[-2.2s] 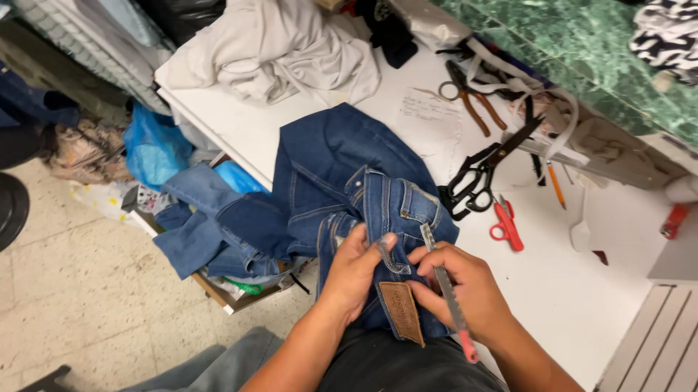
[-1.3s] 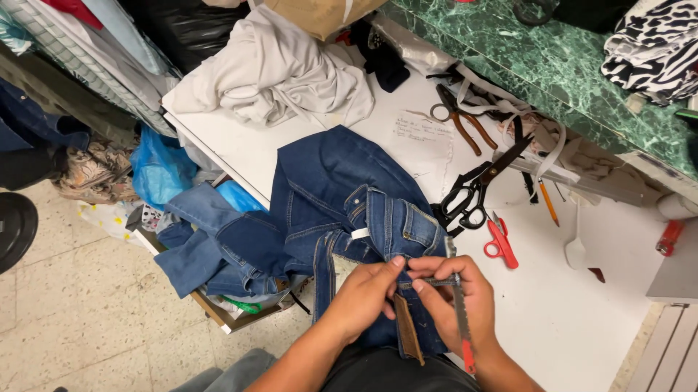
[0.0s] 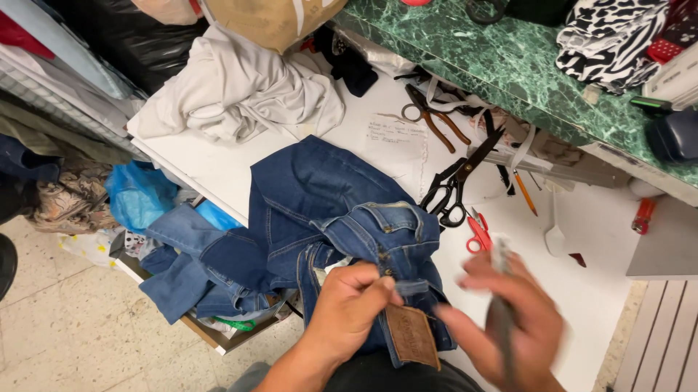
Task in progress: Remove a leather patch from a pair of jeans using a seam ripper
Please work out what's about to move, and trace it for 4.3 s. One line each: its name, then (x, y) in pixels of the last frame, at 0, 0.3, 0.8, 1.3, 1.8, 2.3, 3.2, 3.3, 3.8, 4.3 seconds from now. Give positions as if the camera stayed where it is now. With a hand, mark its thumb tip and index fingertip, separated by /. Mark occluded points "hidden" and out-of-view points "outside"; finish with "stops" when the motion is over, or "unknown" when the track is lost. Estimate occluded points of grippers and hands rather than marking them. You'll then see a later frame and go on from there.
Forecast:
blue jeans with leather patch: (344, 229) (340, 228) (353, 230) (351, 233) (351, 232) (348, 228) (348, 232) (345, 234) (356, 235) (357, 233)
metal seam ripper blade with red end: (503, 321) (392, 345) (503, 370) (499, 370) (498, 368) (523, 358) (497, 369) (482, 371) (490, 370) (544, 332)
left hand: (394, 280)/(401, 303) (439, 282)/(391, 303) (434, 306)/(438, 332) (437, 315)/(422, 343) (431, 319)/(418, 344) (411, 304)/(370, 313) (398, 290)/(381, 301) (405, 291)/(386, 301) (452, 309)/(431, 319) (407, 297)/(391, 299)
right hand: (436, 313)/(464, 283) (406, 390)/(403, 376) (471, 344)/(488, 339) (471, 345)/(477, 346) (466, 339)/(481, 338) (471, 322)/(472, 315) (455, 353)/(439, 334) (454, 331)/(434, 317) (465, 328)/(482, 333) (518, 282)/(490, 272)

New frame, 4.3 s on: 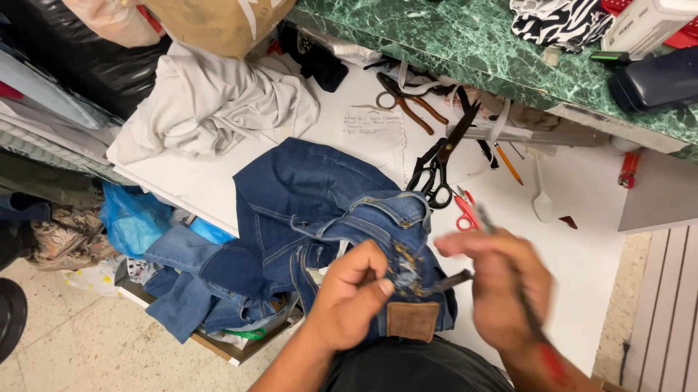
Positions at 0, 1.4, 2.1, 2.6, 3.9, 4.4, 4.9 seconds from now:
blue jeans with leather patch: (333, 226) (322, 228) (319, 232) (304, 238) (300, 238) (299, 239) (305, 234)
metal seam ripper blade with red end: (521, 296) (430, 272) (448, 334) (466, 338) (451, 332) (479, 332) (476, 329)
left hand: (390, 282)/(375, 286) (388, 276)/(368, 279) (366, 276)/(378, 298) (379, 290)/(390, 319) (372, 276)/(371, 306) (373, 299)/(372, 327) (367, 298)/(370, 320)
right hand: (492, 250)/(465, 245) (387, 257)/(401, 252) (403, 315)/(399, 312) (439, 323)/(448, 312) (414, 291)/(427, 298) (438, 307)/(449, 301) (442, 303)/(446, 302)

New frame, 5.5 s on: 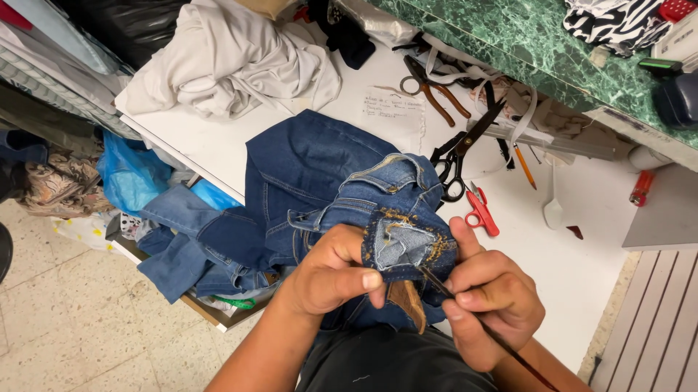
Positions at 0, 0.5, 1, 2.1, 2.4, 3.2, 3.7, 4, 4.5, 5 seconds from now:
blue jeans with leather patch: (338, 201) (338, 209) (340, 211) (327, 211) stops
metal seam ripper blade with red end: (491, 332) (438, 248) (447, 256) (480, 336) (479, 335) (496, 339) (472, 326) (464, 319) (482, 319) (477, 321)
left hand: (381, 280)/(379, 302) (399, 251)/(372, 262) (379, 241)/(374, 261) (391, 284)/(398, 290) (390, 275)/(400, 283) (395, 275)/(393, 292) (384, 253)/(381, 272) (388, 261)/(395, 274) (386, 277)/(406, 272) (384, 279)/(396, 284)
right hand: (454, 296)/(460, 303) (391, 228)/(414, 223) (400, 239)/(414, 232) (435, 311)/(450, 303) (438, 309)/(449, 305) (449, 310)/(462, 315) (434, 289)/(451, 282) (419, 283)/(436, 282) (439, 294)/(454, 287) (436, 295)/(444, 295)

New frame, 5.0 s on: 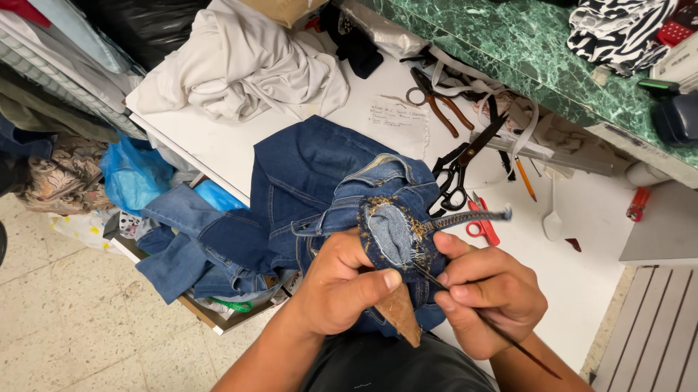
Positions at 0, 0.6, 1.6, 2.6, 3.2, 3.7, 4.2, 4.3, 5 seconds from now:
blue jeans with leather patch: (342, 207) (349, 215) (362, 209) (345, 206) (345, 206) (348, 205) (346, 205) (345, 205) (345, 211)
metal seam ripper blade with red end: (485, 320) (460, 267) (522, 329) (502, 324) (483, 313) (504, 313) (498, 318) (507, 317) (459, 251)
left hand: (397, 276)/(406, 282) (393, 261)/(398, 269) (421, 244)/(419, 276) (415, 266)/(390, 273) (416, 257)/(380, 263) (411, 258)/(402, 264) (408, 266)/(375, 267) (408, 267)/(377, 269) (407, 230)/(405, 248)
right hand: (445, 295)/(453, 294) (411, 255)/(433, 240) (482, 303)/(459, 280) (470, 297)/(477, 296) (446, 281)/(458, 276) (467, 288)/(473, 282) (461, 290)/(468, 291) (469, 292)/(473, 293) (409, 240)/(428, 231)

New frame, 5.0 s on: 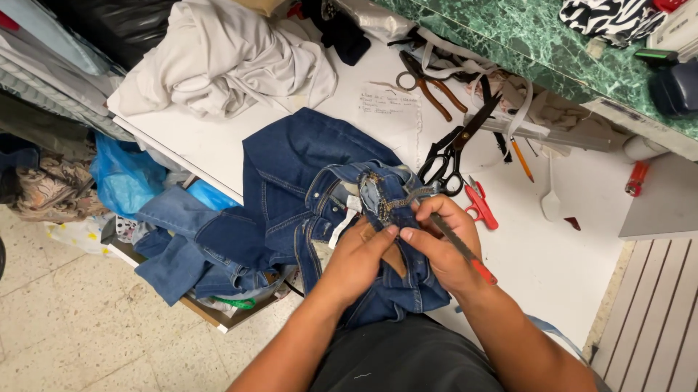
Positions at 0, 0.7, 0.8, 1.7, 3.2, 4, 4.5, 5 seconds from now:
metal seam ripper blade with red end: (454, 238) (486, 314) (477, 311) (501, 300) (468, 242) (481, 309) (493, 311) (494, 297)
left hand: (399, 221)/(399, 239) (392, 244)/(395, 243) (395, 245)/(391, 252) (396, 258)/(391, 261) (388, 243)/(398, 224) (398, 257)/(385, 274) (398, 257)/(375, 273) (402, 249)/(383, 262)
right hand: (403, 230)/(422, 220) (452, 281)/(434, 270) (439, 284)/(455, 273) (460, 280)/(468, 277) (417, 228)/(430, 219) (433, 283)/(450, 279) (454, 292)/(466, 287) (455, 276)/(466, 272)

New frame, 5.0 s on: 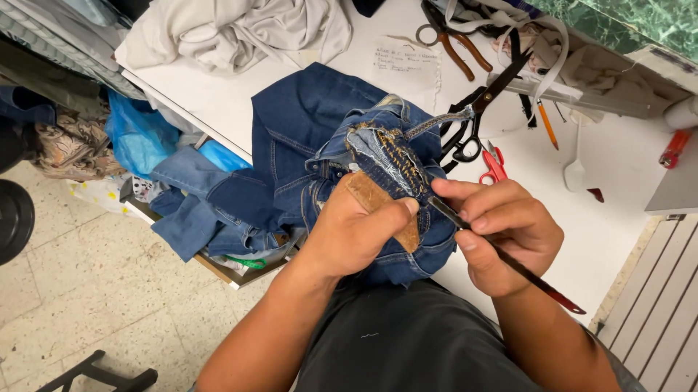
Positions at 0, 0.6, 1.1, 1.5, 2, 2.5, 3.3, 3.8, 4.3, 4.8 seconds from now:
blue jeans with leather patch: (345, 161) (346, 160) (347, 156) (353, 155) (351, 153) (355, 146) (349, 161) stops
metal seam ripper blade with red end: (506, 256) (496, 268) (490, 265) (510, 267) (477, 251) (524, 239) (463, 210) (484, 274) (473, 269) (505, 272)
left hand: (412, 203)/(391, 216) (406, 217)/(390, 217) (405, 219)/(389, 218) (413, 211)/(378, 226) (405, 210)/(414, 185) (410, 210)/(419, 186) (381, 184)/(380, 212) (380, 212)/(363, 205) (387, 223)/(374, 219) (379, 226)/(410, 192)
right hand: (466, 234)/(479, 229) (454, 245)/(472, 240) (449, 242)/(463, 245) (466, 242)/(480, 243) (425, 225)/(446, 223) (482, 220)/(485, 211) (401, 189)/(421, 188) (440, 242)/(418, 227) (423, 240)/(437, 235) (462, 252)/(472, 246)

